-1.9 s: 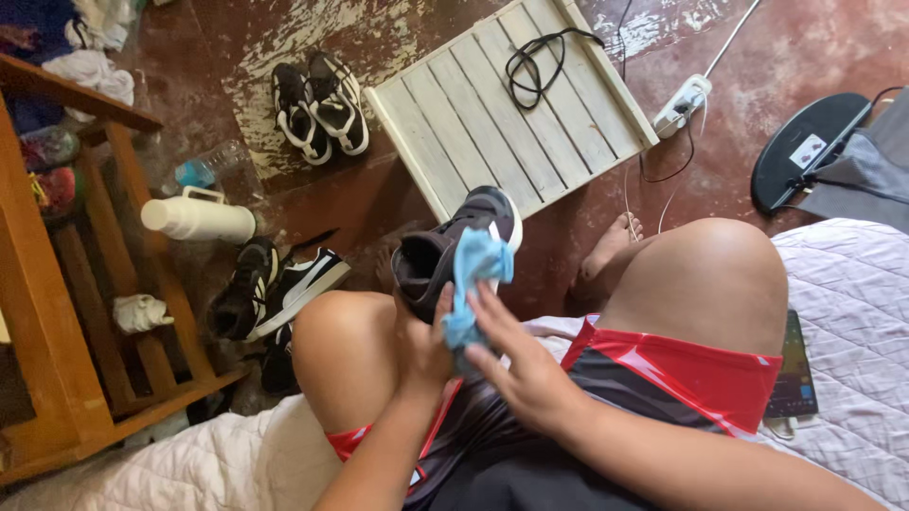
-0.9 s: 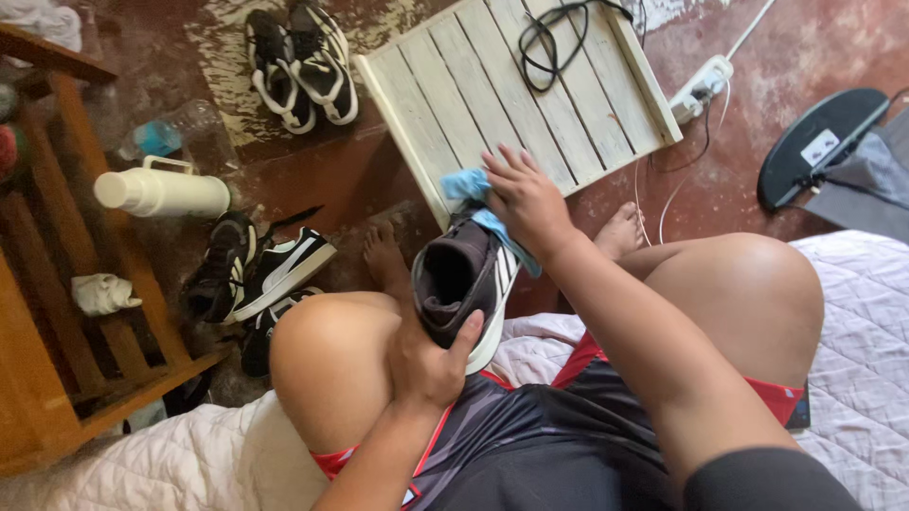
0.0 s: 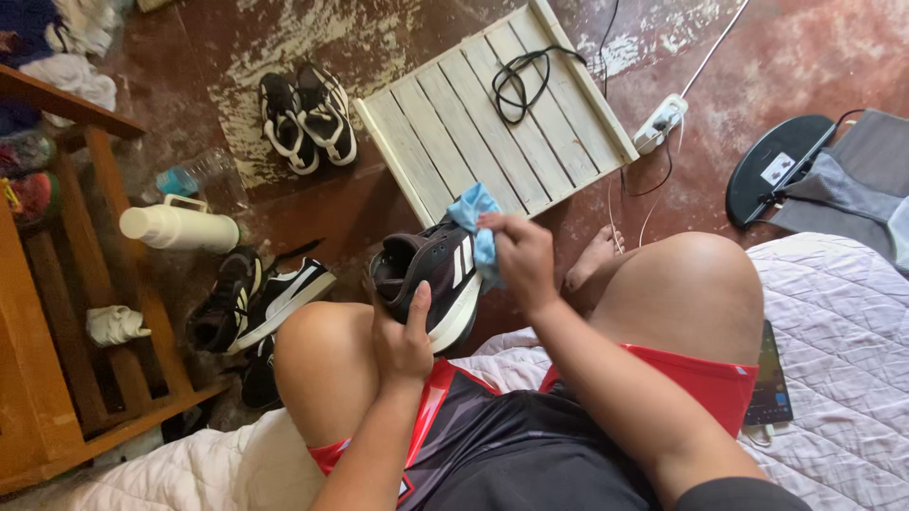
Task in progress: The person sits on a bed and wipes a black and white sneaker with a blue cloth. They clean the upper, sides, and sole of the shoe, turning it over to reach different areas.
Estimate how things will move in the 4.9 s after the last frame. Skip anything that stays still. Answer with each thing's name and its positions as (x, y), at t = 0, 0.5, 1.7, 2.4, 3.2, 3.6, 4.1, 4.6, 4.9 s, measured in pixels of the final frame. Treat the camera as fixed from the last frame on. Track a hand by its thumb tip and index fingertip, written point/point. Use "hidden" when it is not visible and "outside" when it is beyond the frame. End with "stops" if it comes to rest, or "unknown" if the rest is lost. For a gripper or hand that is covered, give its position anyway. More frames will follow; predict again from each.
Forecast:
black sneaker with white stripes: (435, 277) (433, 253) (430, 268) (427, 241) (438, 249) (436, 269) (436, 264) (437, 247) (435, 265)
light blue cloth: (479, 224) (429, 298) (456, 238) (401, 277) (446, 270) (454, 244) (457, 233) (414, 305) (453, 233)
left hand: (421, 286)/(391, 260) (407, 288)/(395, 273) (416, 281)/(393, 267) (402, 280)/(387, 266) (426, 284)/(401, 268) (424, 286)/(387, 265) (414, 284)/(388, 264) (388, 285)/(400, 276) (386, 279)/(395, 260)
right hand: (498, 230)/(483, 223) (437, 340)/(421, 313) (454, 222)/(457, 204) (427, 310)/(398, 278) (424, 282)/(436, 271) (447, 223)/(460, 234) (447, 260)/(460, 253) (406, 333)/(408, 310) (446, 251)/(459, 241)

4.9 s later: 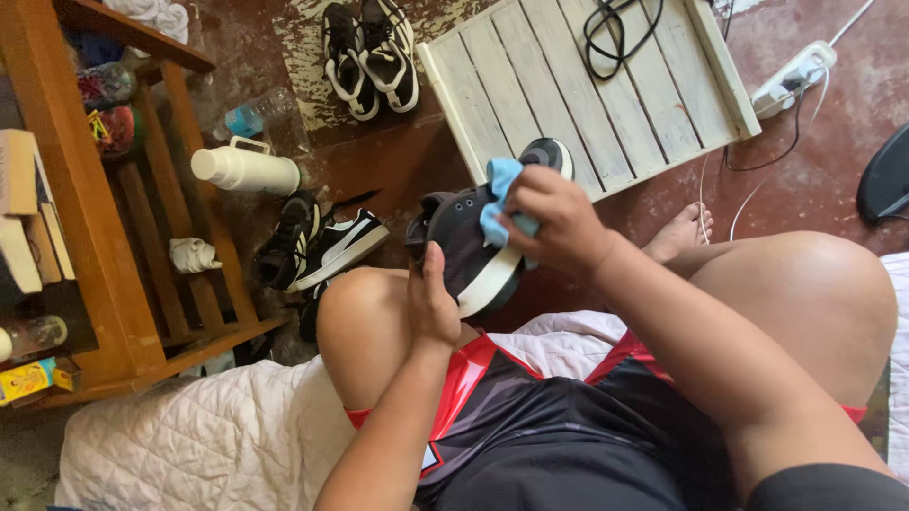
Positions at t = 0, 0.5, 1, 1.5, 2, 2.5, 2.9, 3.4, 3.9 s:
black sneaker with white stripes: (483, 234) (483, 243) (507, 247) (529, 239) (538, 211) (553, 215) (544, 234) (544, 252) (534, 255)
light blue cloth: (504, 202) (534, 199) (496, 248) (521, 217) (528, 168) (546, 171) (560, 175) (536, 272) (525, 212)
left hand: (429, 246)/(442, 224) (425, 243)/(454, 222) (425, 233)/(477, 234) (457, 270)/(496, 250) (539, 284)/(520, 266) (583, 280)/(550, 146) (582, 312)/(510, 208) (560, 317)/(523, 265) (575, 324)/(502, 270)
right hand: (495, 221)/(510, 212) (528, 205)/(532, 208) (488, 275)/(498, 265) (521, 224)/(537, 228) (531, 162)/(542, 170) (535, 147)/(534, 153) (543, 146)/(540, 142) (535, 314)/(526, 269) (530, 234)/(517, 198)

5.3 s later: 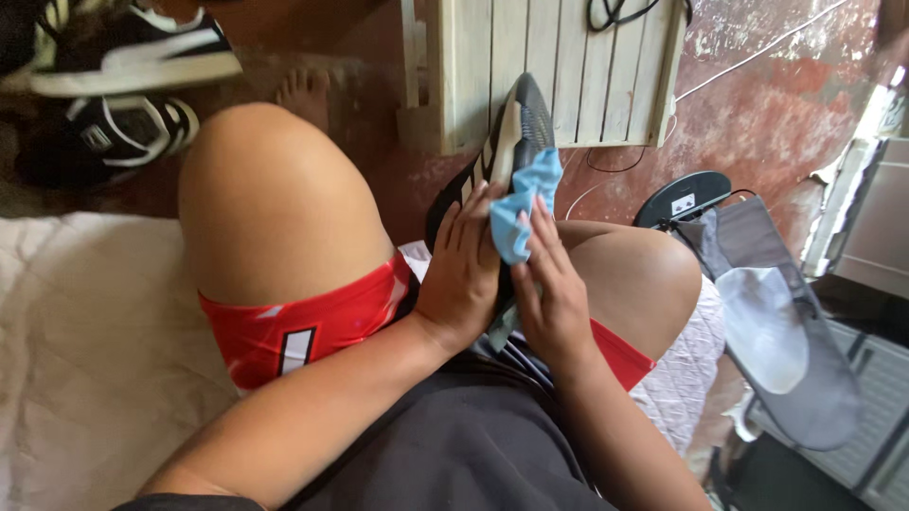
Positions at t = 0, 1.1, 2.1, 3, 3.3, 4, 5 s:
black sneaker with white stripes: (500, 192) (494, 200) (529, 193) (513, 196) (510, 194) (533, 203) (524, 224)
light blue cloth: (523, 204) (500, 100) (524, 171) (546, 121) (549, 156) (541, 213) (506, 170)
left hand: (501, 252)/(504, 203) (499, 254)/(509, 202) (525, 282)/(487, 193) (523, 272)/(460, 193) (521, 273)/(458, 203) (531, 301)/(510, 237) (522, 293)/(506, 232)
right hand: (519, 262)/(520, 217) (512, 77)/(506, 79) (528, 190)/(519, 156) (553, 117)/(573, 95) (536, 196)/(561, 158) (533, 248)/(545, 209) (516, 133)/(519, 89)

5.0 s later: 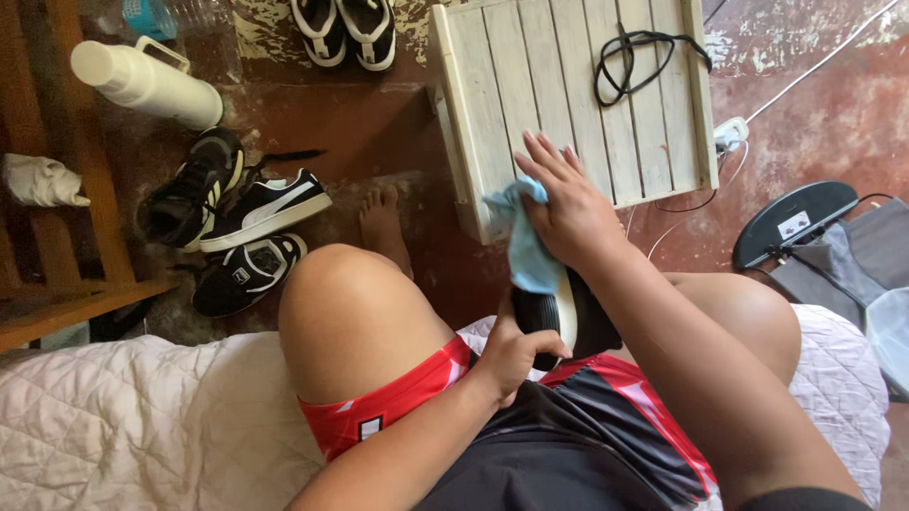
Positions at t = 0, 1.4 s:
black sneaker with white stripes: (554, 277) (547, 260)
light blue cloth: (524, 231) (562, 281)
right hand: (527, 196)/(521, 157) (559, 302)/(565, 253)

